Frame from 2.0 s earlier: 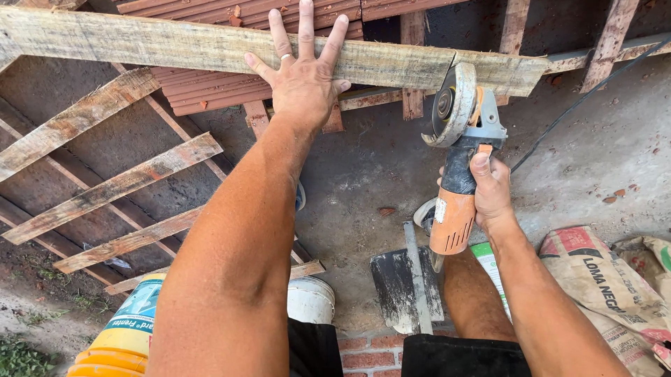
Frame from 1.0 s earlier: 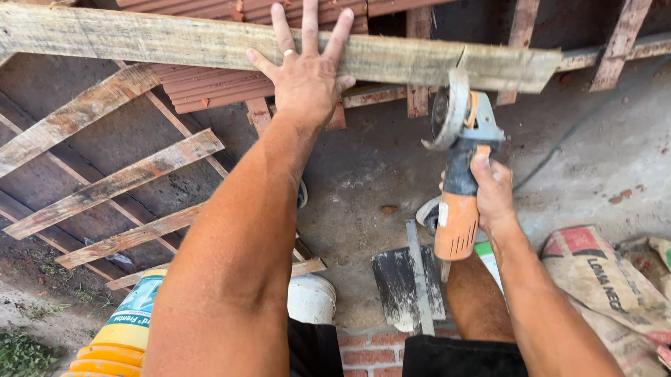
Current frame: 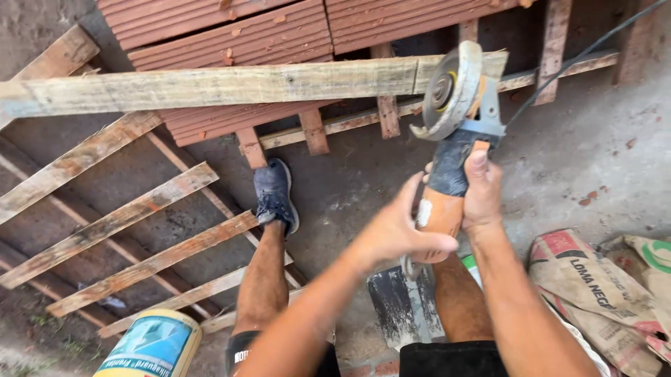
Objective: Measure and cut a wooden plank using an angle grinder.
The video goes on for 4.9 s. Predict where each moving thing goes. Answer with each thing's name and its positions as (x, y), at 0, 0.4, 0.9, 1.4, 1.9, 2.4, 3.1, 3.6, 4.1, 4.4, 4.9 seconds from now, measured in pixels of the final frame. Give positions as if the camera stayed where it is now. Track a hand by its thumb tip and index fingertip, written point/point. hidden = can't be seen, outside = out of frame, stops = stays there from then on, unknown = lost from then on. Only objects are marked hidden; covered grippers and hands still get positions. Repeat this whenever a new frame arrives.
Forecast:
orange and grey angle grinder: (453, 157) (461, 161) (462, 163) (480, 159) (480, 162) (463, 146) (457, 135) (460, 133) (460, 128) (456, 125) (456, 145)
long wooden plank: (246, 86) (246, 86) (246, 86) (246, 73) (267, 93) (260, 89) (256, 90) (253, 95) (251, 98) (252, 100) (236, 106)
left hand: (447, 238)/(420, 166) (465, 255)/(422, 188) (472, 267)/(425, 187) (293, 88)/(288, 33) (297, 103)/(311, 62) (287, 96)/(302, 38) (294, 75)/(302, 73) (293, 91)/(303, 78) (299, 98)/(304, 82) (298, 92)/(305, 83) (292, 104)/(304, 57)
right hand: (481, 157)/(447, 153) (494, 154)/(448, 151) (500, 154)/(456, 157) (522, 145)/(476, 148) (521, 144)/(474, 145) (489, 123)/(456, 139) (480, 112)/(451, 124) (478, 110)/(456, 125) (475, 106)/(455, 122) (473, 104)/(453, 121) (467, 119)/(452, 135)

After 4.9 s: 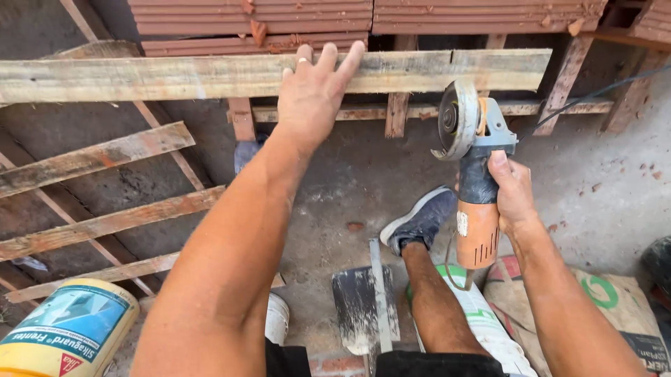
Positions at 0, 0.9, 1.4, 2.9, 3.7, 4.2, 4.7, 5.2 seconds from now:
orange and grey angle grinder: (477, 173) (484, 135) (474, 164) (474, 163) (476, 160) (472, 174) (473, 150) (465, 159)
long wooden plank: (267, 76) (261, 80) (257, 82) (272, 77) (248, 81) (260, 81) (266, 77) (265, 75)
left hand: (326, 91)/(355, 46) (328, 93)/(353, 52) (329, 98)/(353, 57) (320, 110)/(353, 54) (337, 102)/(355, 67) (332, 105)/(357, 65) stops
right hand: (500, 151)/(471, 162) (510, 115)/(476, 127) (497, 145)/(471, 152) (498, 140)/(469, 152) (496, 144)/(467, 160) (491, 150)/(465, 162) (492, 137)/(464, 152) (487, 149)/(460, 160)

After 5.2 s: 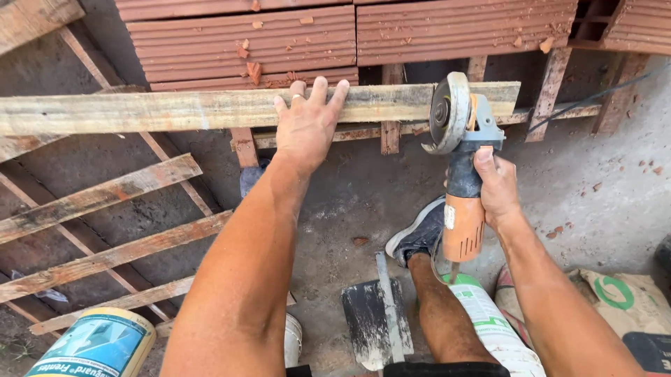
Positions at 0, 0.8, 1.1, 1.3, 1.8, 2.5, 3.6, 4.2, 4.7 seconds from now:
orange and grey angle grinder: (463, 168) (451, 199) (460, 215) (475, 211) (494, 251) outside outside stops
long wooden plank: (257, 109) (268, 104) (270, 103) (275, 105) (261, 151) (261, 151) (306, 153) (271, 256) (233, 326)
left hand: (324, 123)/(345, 84) (319, 139)/(342, 77) (319, 122)/(341, 78) (320, 123)/(341, 81) (530, 348)/(517, 286) (472, 215)/(461, 147) (325, 172)/(332, 130) (314, 255)/(310, 237) (284, 305)/(282, 287)
right hand: (483, 157)/(459, 168) (456, 184)/(447, 196) (476, 202)/(451, 211) (493, 204)/(461, 206) (502, 233)/(466, 221) outside (544, 187)/(550, 117) (575, 218)/(569, 193) (523, 306)/(504, 261)

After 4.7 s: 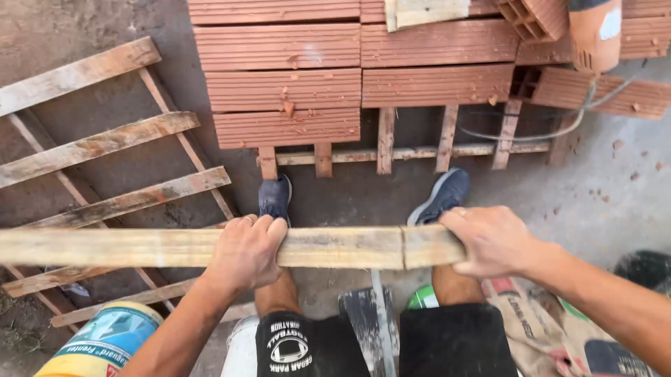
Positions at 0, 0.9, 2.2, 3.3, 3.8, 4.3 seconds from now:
long wooden plank: (246, 247) (228, 245) hidden (277, 20) (292, 43) (302, 33)
short wooden offcut: hidden hidden outside (443, 57) (417, 122) hidden
left hand: (283, 241)/(284, 224) (264, 250)/(255, 233) outside (306, 73)/(318, 12) (393, 148)/(414, 86) (395, 69)/(412, 33)
right hand: (454, 249)/(441, 215) (457, 260)/(449, 228) unknown

